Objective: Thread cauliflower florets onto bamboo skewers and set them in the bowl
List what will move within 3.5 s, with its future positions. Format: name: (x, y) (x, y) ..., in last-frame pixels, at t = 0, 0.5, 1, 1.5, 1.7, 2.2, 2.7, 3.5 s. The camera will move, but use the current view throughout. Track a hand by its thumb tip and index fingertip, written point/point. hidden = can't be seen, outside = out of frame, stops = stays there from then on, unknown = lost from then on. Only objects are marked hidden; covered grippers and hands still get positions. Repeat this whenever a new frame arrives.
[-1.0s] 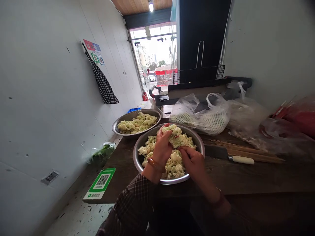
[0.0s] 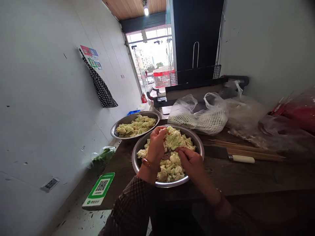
bamboo skewer with cauliflower florets: (172, 138) (175, 138) (183, 135) stops
left hand: (168, 129)/(167, 130) (171, 129)/(168, 133) (169, 127)/(171, 130) (166, 143)/(169, 145) (167, 146)/(170, 146) (168, 145)/(169, 146) (163, 132)/(162, 130) (170, 140)/(171, 139)
right hand: (179, 151)/(174, 151) (181, 151)/(176, 152) (186, 148)/(182, 149) stops

